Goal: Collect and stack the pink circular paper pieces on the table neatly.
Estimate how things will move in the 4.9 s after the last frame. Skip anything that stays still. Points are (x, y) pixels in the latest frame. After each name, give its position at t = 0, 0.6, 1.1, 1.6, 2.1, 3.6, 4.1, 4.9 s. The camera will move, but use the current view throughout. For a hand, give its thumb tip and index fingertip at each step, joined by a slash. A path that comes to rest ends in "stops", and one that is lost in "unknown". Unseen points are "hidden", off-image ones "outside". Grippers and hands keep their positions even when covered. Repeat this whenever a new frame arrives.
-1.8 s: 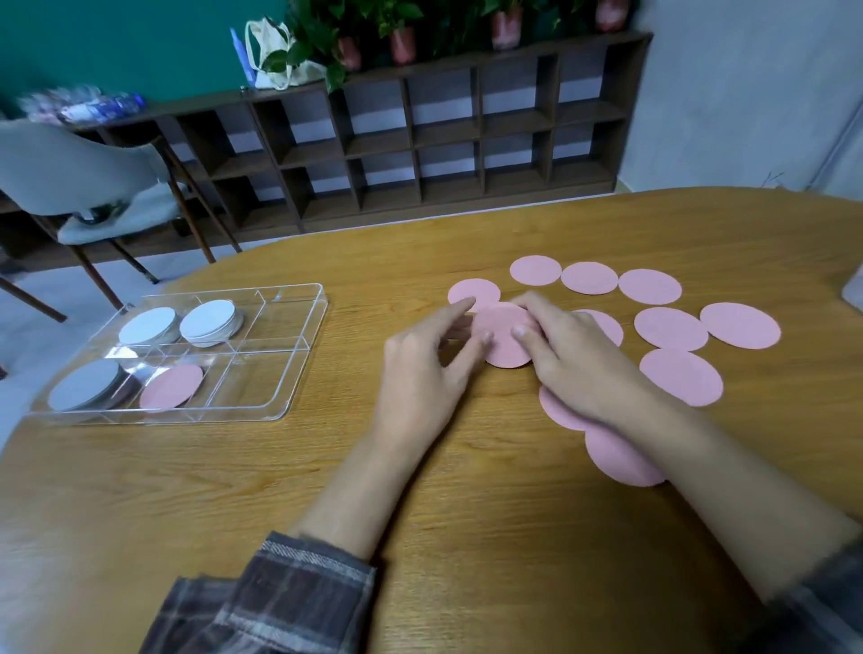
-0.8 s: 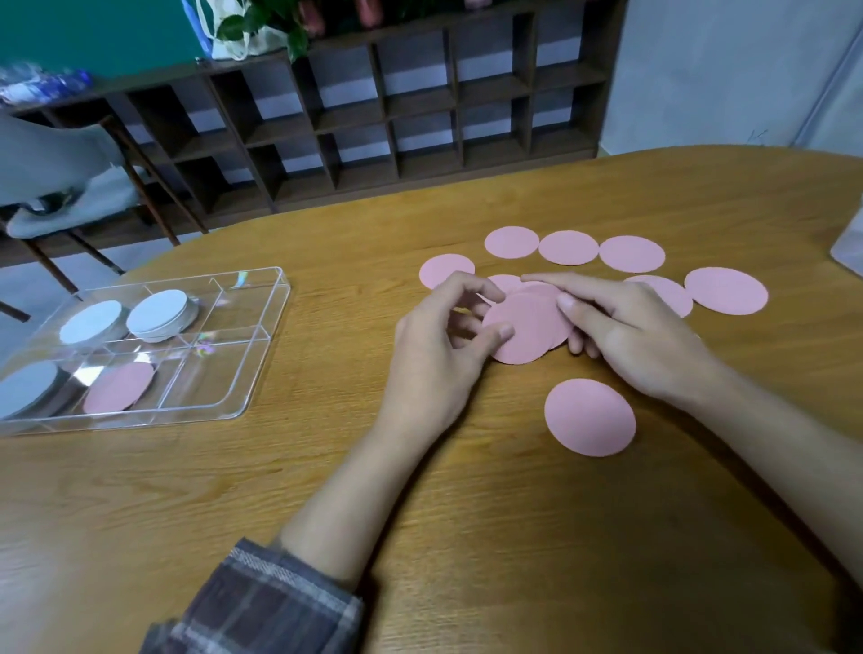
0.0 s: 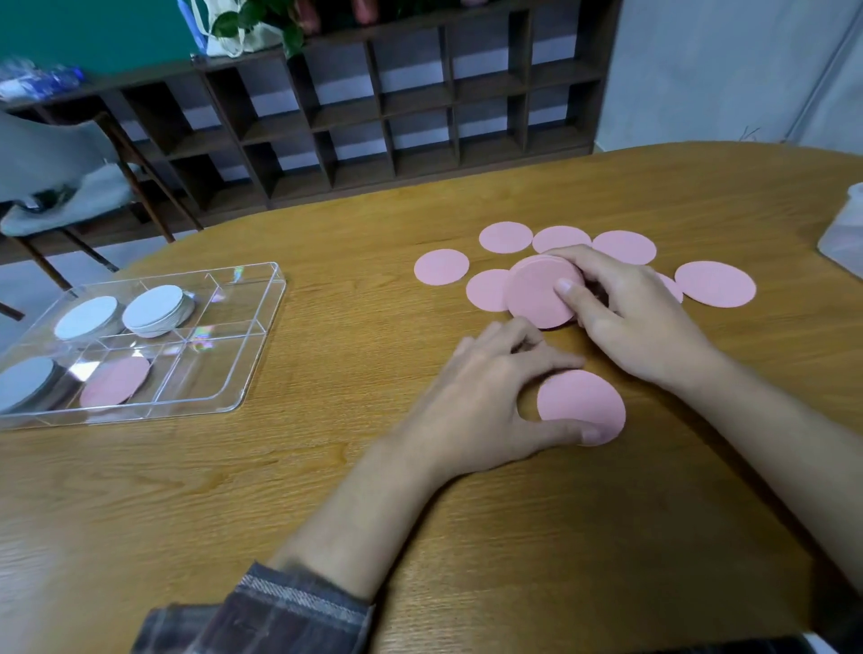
stack of pink paper circles: (543, 291) (538, 296) (522, 309) (584, 266) (568, 268) (569, 264) (553, 281) (583, 253)
pink paper circle: (581, 407) (524, 334) hidden hidden hidden hidden hidden hidden
pink paper circle: (491, 290) (491, 290) (491, 290) (508, 288) (508, 294) (496, 292) (544, 274) hidden
pink paper circle: (567, 303) (567, 303) (567, 303) (567, 303) (567, 303) (567, 303) (567, 303) (555, 319)
left hand: (594, 430)/(582, 362) (509, 327)/(496, 319) (502, 308)/(488, 298) (528, 314)/(503, 271) (483, 270)/(477, 288) (467, 261)/(463, 280) (511, 286)/(514, 261) (557, 340)/(543, 311)
right hand: (561, 282)/(535, 264) (557, 289)/(522, 271) (534, 307)/(506, 276) (604, 263)/(584, 236) (588, 264)/(560, 237) (593, 260)/(568, 225) (580, 255)/(539, 244) (605, 251)/(584, 227)

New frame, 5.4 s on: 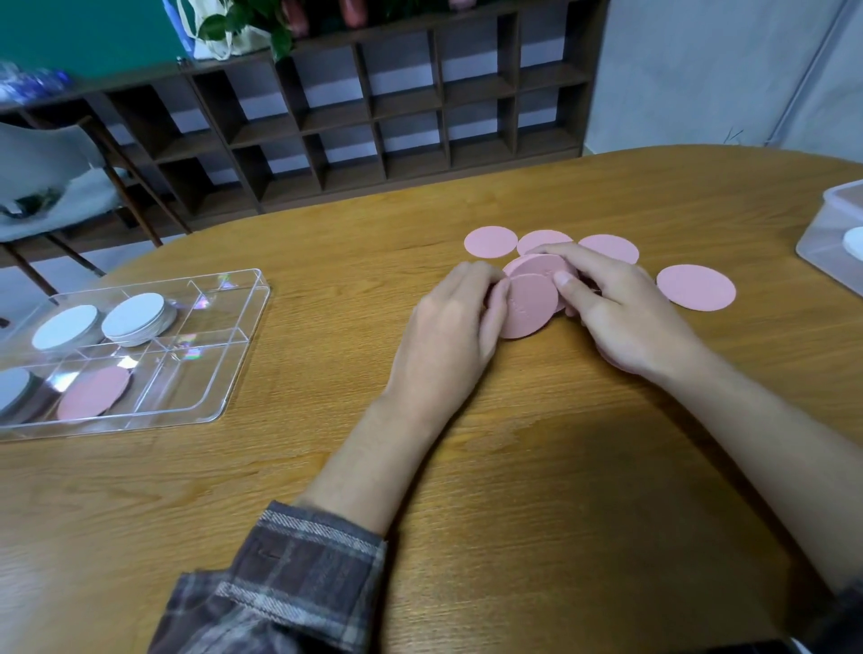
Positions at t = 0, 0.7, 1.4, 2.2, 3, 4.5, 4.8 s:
stack of pink paper circles: (542, 278) (524, 297) (695, 260) (642, 277) (630, 294) (774, 269) (749, 285)
pink paper circle: hidden hidden (643, 344) (621, 295) hidden hidden hidden
pink paper circle: (696, 287) (696, 287) (696, 287) (696, 287) (696, 287) (702, 314) (696, 322)
left hand: (496, 285)/(494, 289) (503, 293)/(489, 264) (646, 367)/(609, 306) (589, 292)/(578, 288) (608, 302)/(593, 246) (706, 338)/(656, 317) (691, 324)/(644, 339)
right hand: (561, 275)/(528, 260) (537, 295)/(518, 255) (712, 258)/(698, 237) (659, 270)/(622, 267) (636, 303)/(627, 282) (790, 277)/(780, 262) (763, 292)/(755, 275)

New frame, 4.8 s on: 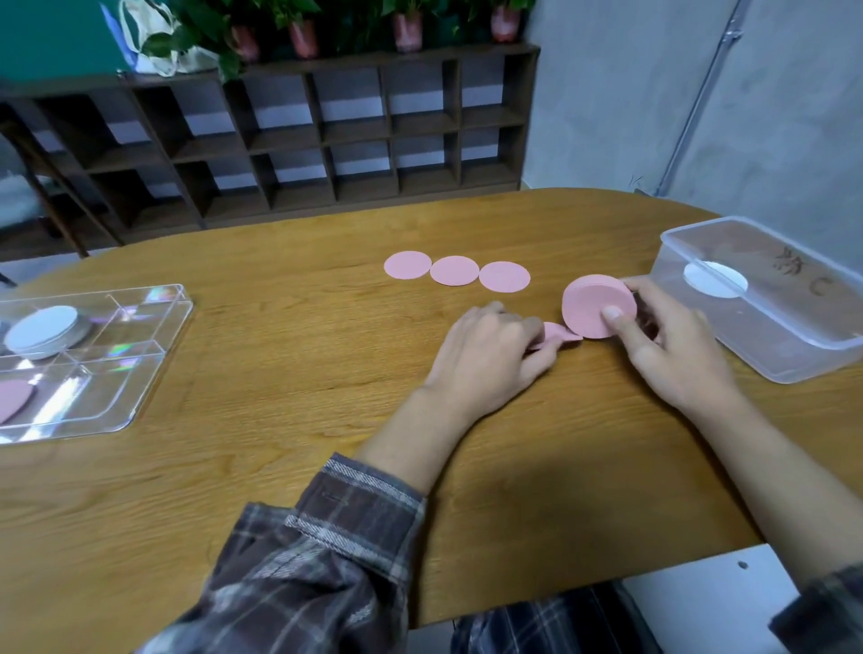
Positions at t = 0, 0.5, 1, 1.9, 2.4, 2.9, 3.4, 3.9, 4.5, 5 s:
stack of pink paper circles: (599, 306) (590, 307) (564, 310) (584, 303) (570, 302) (563, 308) (586, 299) (587, 297) (584, 297) (561, 307)
pink paper circle: (552, 334) (555, 311) hidden hidden hidden hidden hidden hidden hidden hidden
pink paper circle: (514, 311) (514, 311) (514, 311) (528, 325) (558, 314) hidden hidden hidden hidden hidden
pink paper circle: (504, 276) (504, 276) (504, 276) (504, 276) (504, 276) (504, 276) (504, 276) (509, 302) (535, 314) hidden
left hand: (554, 337)/(522, 350) (533, 312)/(530, 285) (546, 303)/(523, 326) (527, 296)/(509, 313) (540, 308)/(526, 282) (540, 301)/(536, 307) (503, 301)/(499, 277) (523, 311)/(497, 273) (511, 294)/(511, 306) (536, 308)/(531, 295)
right hand: (608, 312)/(603, 298) (604, 304)/(579, 280) (568, 320)/(572, 262) (595, 311)/(584, 280) (595, 305)/(563, 278) (578, 315)/(565, 277) (600, 306)/(592, 276) (601, 306)/(591, 276) (598, 308)/(586, 261) (578, 306)/(572, 260)

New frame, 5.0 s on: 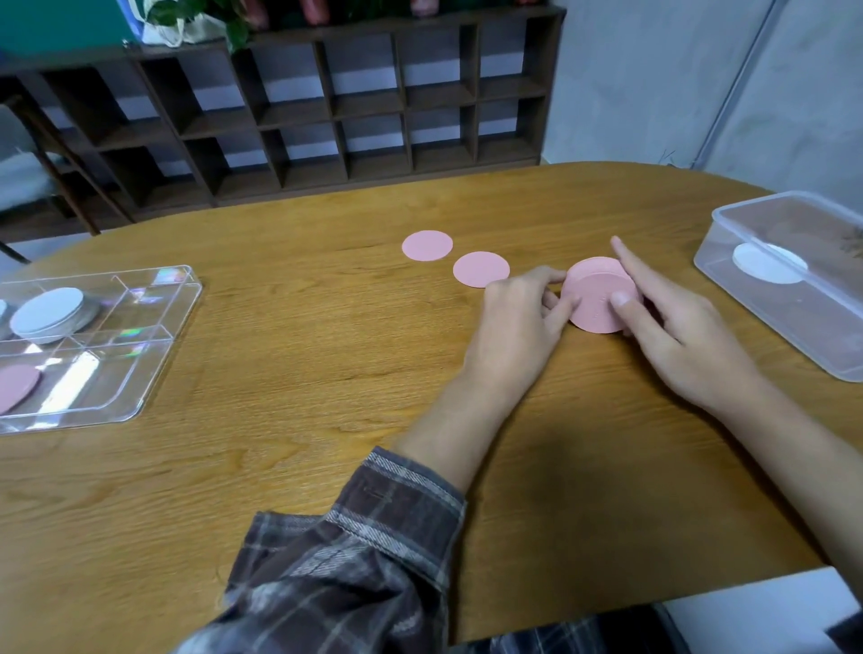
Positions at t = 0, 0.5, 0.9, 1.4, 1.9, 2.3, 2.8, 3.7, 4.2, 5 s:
stack of pink paper circles: (599, 294) (610, 291) (622, 285) (617, 288) (599, 295) (606, 296) (606, 294) (609, 291) (589, 299) (596, 299)
pink paper circle: (481, 268) (493, 277) (538, 284) (601, 304) hidden hidden hidden hidden hidden hidden
pink paper circle: (427, 245) (427, 245) (427, 245) (427, 245) (427, 245) (427, 245) (464, 278) (579, 313) hidden hidden
left hand: (570, 295)/(564, 279) (514, 289)/(488, 270) (514, 262)/(511, 281) (563, 291)/(559, 264) (573, 286)/(565, 274) (461, 276)/(449, 256) (469, 282)/(465, 269) (537, 292)/(552, 280) (566, 291)/(558, 265) (565, 300)/(559, 267)
right hand: (620, 293)/(613, 241) (627, 293)/(614, 258) (637, 288)/(624, 259) (636, 290)/(608, 258) (610, 298)/(607, 243) (616, 300)/(608, 269) (616, 299)/(609, 269) (620, 299)/(614, 245) (627, 295)/(599, 252) (600, 310)/(604, 254)

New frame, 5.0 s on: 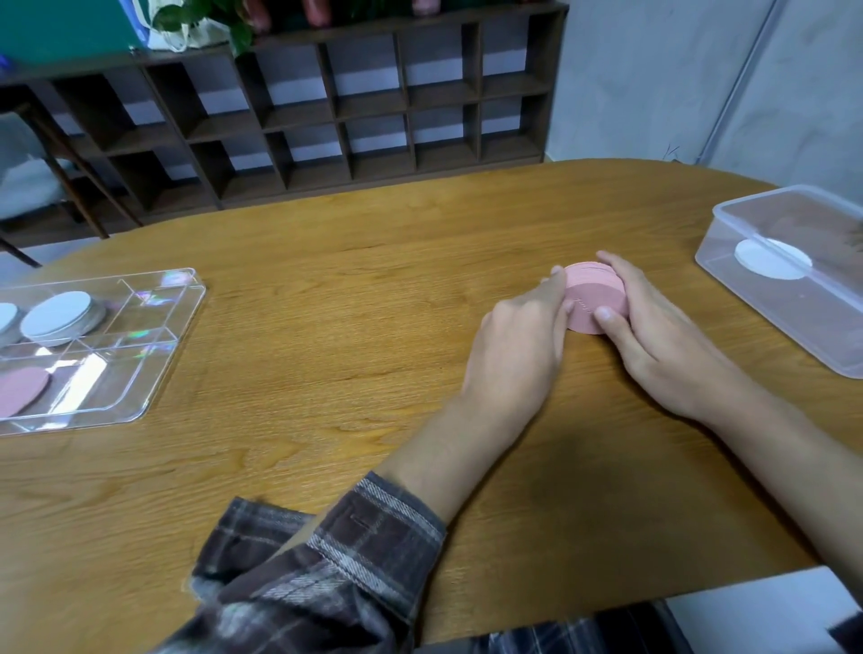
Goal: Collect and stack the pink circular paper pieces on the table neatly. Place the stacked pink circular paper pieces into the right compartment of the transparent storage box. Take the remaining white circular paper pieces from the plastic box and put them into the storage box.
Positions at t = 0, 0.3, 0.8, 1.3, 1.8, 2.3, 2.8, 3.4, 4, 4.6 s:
stack of pink paper circles: (592, 297) (591, 300) (572, 319) (366, 365) (27, 371) outside outside stops
left hand: (562, 299)/(556, 265) (564, 301)/(555, 273) (548, 327)/(540, 305) (337, 378)/(328, 350) outside outside outside (155, 339)/(172, 330) (546, 333)/(530, 305) (618, 326)/(586, 267)
right hand: (598, 308)/(602, 252) (598, 308)/(602, 250) (585, 333)/(586, 299) (383, 381)/(391, 342) (36, 368)/(52, 339) outside (5, 369)/(46, 373) (201, 288)/(200, 275) (656, 214)/(651, 201) (775, 270)/(774, 241)

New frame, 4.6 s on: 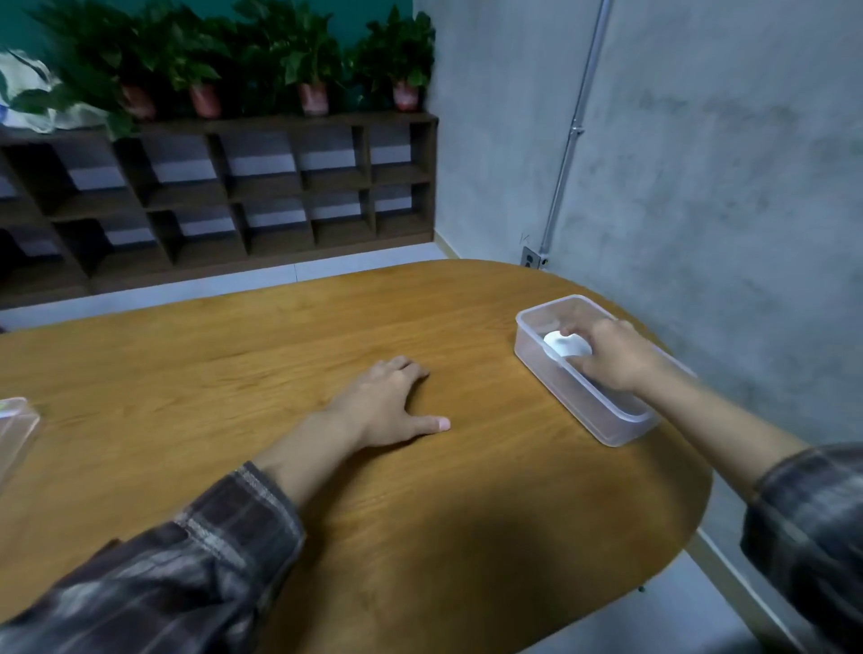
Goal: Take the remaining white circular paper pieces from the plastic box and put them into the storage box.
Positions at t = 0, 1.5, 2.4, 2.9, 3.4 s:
white paper circle: (566, 345) (523, 313) outside outside outside
white paper circle: hidden (536, 292) (7, 444) outside outside
left hand: (449, 420)/(429, 365) (452, 351)/(452, 329) outside outside outside
right hand: (562, 361)/(563, 336) (542, 294)/(527, 297) (33, 416)/(17, 421) outside outside

